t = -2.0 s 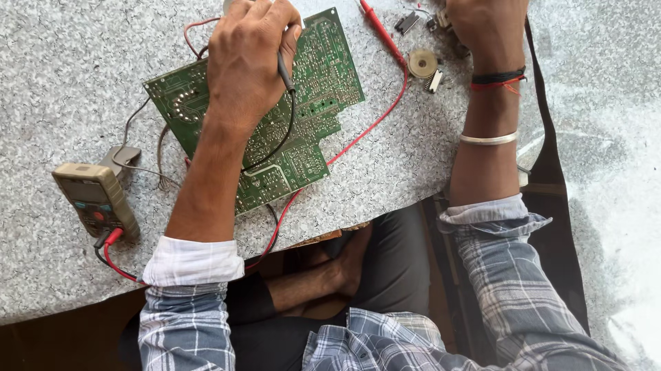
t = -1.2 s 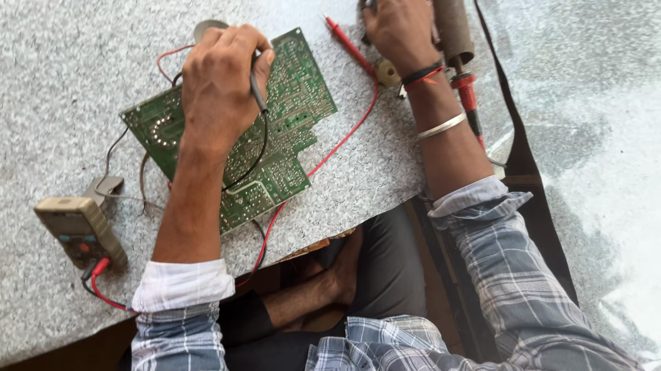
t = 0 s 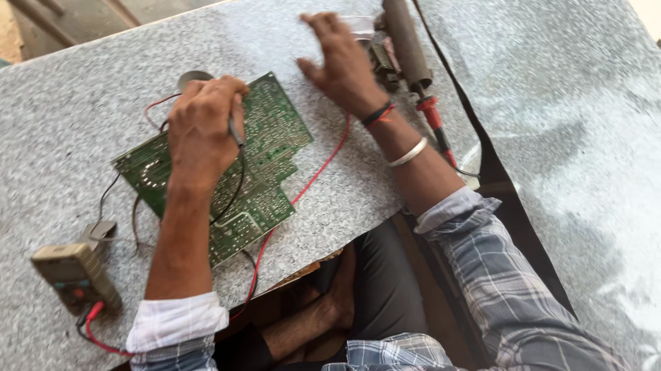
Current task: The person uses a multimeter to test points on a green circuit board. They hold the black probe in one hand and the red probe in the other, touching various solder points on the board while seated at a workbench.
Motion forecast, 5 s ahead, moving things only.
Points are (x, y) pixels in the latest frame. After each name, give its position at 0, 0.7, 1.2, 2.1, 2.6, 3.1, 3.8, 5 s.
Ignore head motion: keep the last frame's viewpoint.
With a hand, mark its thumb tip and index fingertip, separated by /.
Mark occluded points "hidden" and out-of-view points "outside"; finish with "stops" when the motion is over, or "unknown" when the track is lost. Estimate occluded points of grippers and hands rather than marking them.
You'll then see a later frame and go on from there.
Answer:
green circuit board: (219, 168) (237, 168) (238, 166) (227, 171) stops
black multimeter probe: (234, 128) (254, 126) (256, 124) (244, 133) (245, 132) (247, 131) (258, 127) (253, 129)
small round solder spool: (370, 104) (370, 104) (370, 104) (370, 104) (370, 108) hidden hidden (374, 71)
tiny black electronic component: hidden hidden hidden hidden hidden (362, 112) (367, 99) (292, 76)
left hand: (236, 93)/(243, 91) (250, 94)/(255, 92) (249, 92)/(252, 89) (240, 95)/(243, 99) (242, 97)/(243, 100) (242, 97)/(243, 101) (249, 92)/(249, 93) (254, 96)/(247, 97)
right hand: (300, 62)/(304, 17) (300, 78)/(297, 57) (305, 69)/(301, 62) (374, 73)/(386, 78) (356, 106)/(366, 78) (368, 89)/(366, 82) (371, 112)/(371, 91) (295, 78)/(296, 79)

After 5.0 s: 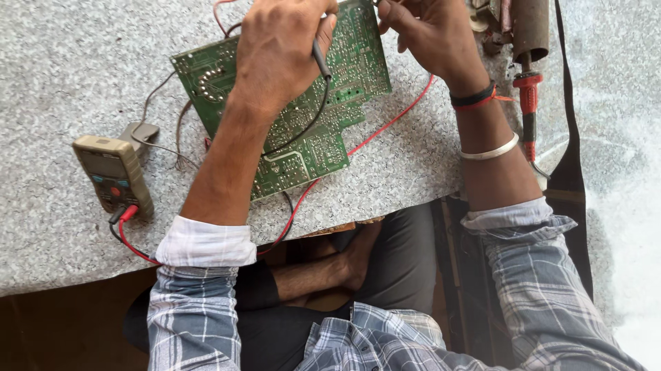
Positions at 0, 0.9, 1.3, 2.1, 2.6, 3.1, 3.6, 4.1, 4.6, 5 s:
tiny black electronic component: (378, 5) (374, 11) (372, 9) (371, 14) (370, 8) (370, 3) (371, 13) (367, 3) (367, 2) outside
right hand: (382, 9)/(381, 10) (383, 12)/(378, 4) (382, 12)/(375, 7) (377, 15)/(371, 10) (380, 6)/(374, 7) (379, 3)/outside (377, 11)/(372, 13) (376, 5)/outside (373, 6)/outside outside

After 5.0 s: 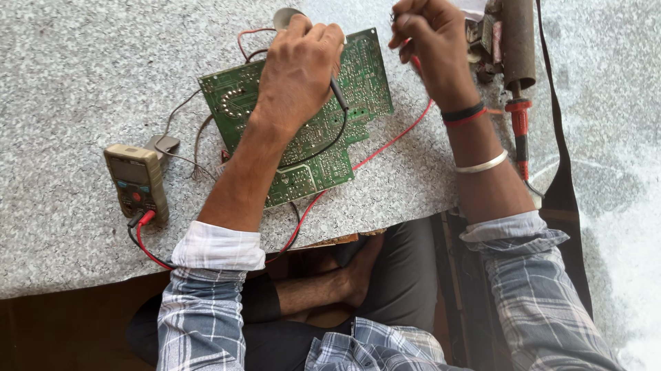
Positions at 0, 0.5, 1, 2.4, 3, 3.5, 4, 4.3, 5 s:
right hand: (403, 19)/(398, 18) (426, 6)/(418, 13) (438, 1)/(422, 18) (388, 31)/(390, 33) (375, 41)/(387, 37) unknown

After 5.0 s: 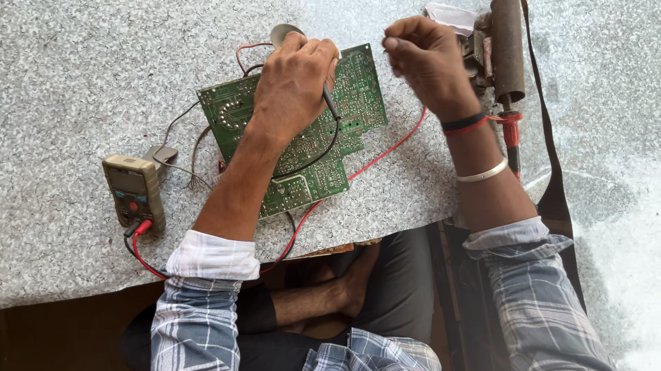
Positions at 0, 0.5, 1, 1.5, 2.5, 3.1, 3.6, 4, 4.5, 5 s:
tiny black electronic component: (385, 44) (379, 45) (380, 45) (377, 44) (386, 43) (378, 41) (378, 45) (376, 49) (376, 60) (381, 57)
right hand: (390, 44)/(390, 39) (380, 47)/(381, 44) (381, 44)/(377, 44) (384, 51)/(377, 39) (392, 37)/(390, 17) (385, 43)/(382, 32) (380, 51)/(382, 37) (378, 52)/(378, 43) (377, 63)/(378, 60) (382, 58)/(384, 54)

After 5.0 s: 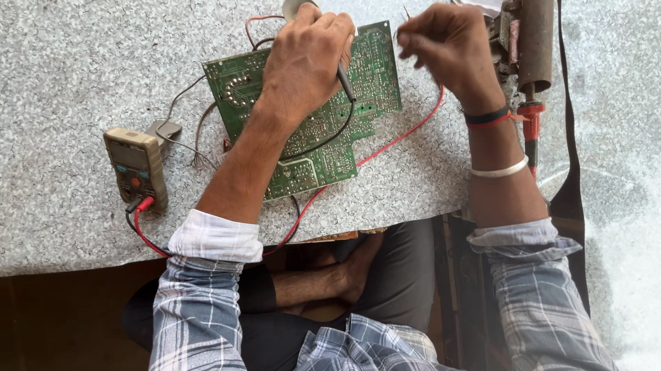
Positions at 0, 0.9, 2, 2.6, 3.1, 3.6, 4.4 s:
tiny black electronic component: (399, 36) (390, 24) (378, 28) (382, 27) (381, 26) (375, 29) outside
left hand: (349, 34)/(342, 34) (361, 55)/(361, 18) (360, 55)/(360, 16) (362, 56)/(360, 18) (362, 49)/(349, 28) (362, 54)/(347, 39) (364, 54)/(349, 38)
right hand: (400, 37)/(402, 33) (391, 26)/(389, 20) (388, 29)/(385, 24) (389, 29)/(386, 22) (388, 29)/(384, 22) (380, 31)/(379, 23) outside

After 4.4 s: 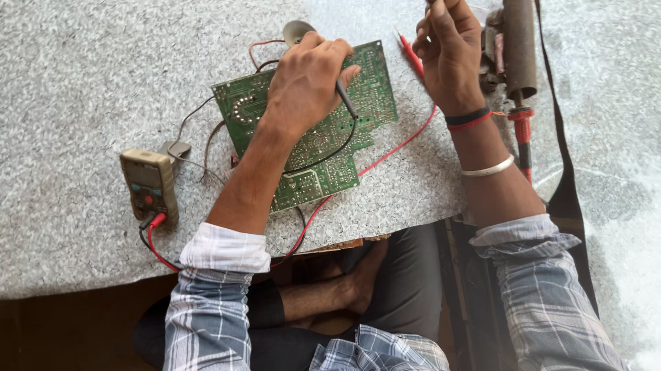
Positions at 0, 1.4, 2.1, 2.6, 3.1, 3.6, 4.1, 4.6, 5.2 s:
tiny black electronic component: (431, 3) (420, 33) (390, 62) (386, 63) (387, 72) (388, 76) (384, 59) (389, 74) (386, 64)
right hand: (439, 6)/(431, 10) (425, 38)/(427, 34) (394, 63)/(394, 50) (386, 65)/(388, 60) (389, 72)/(390, 70) (390, 75)/(390, 73) (387, 64)/(387, 61) (390, 74)/(391, 67) (388, 71)/(391, 66)

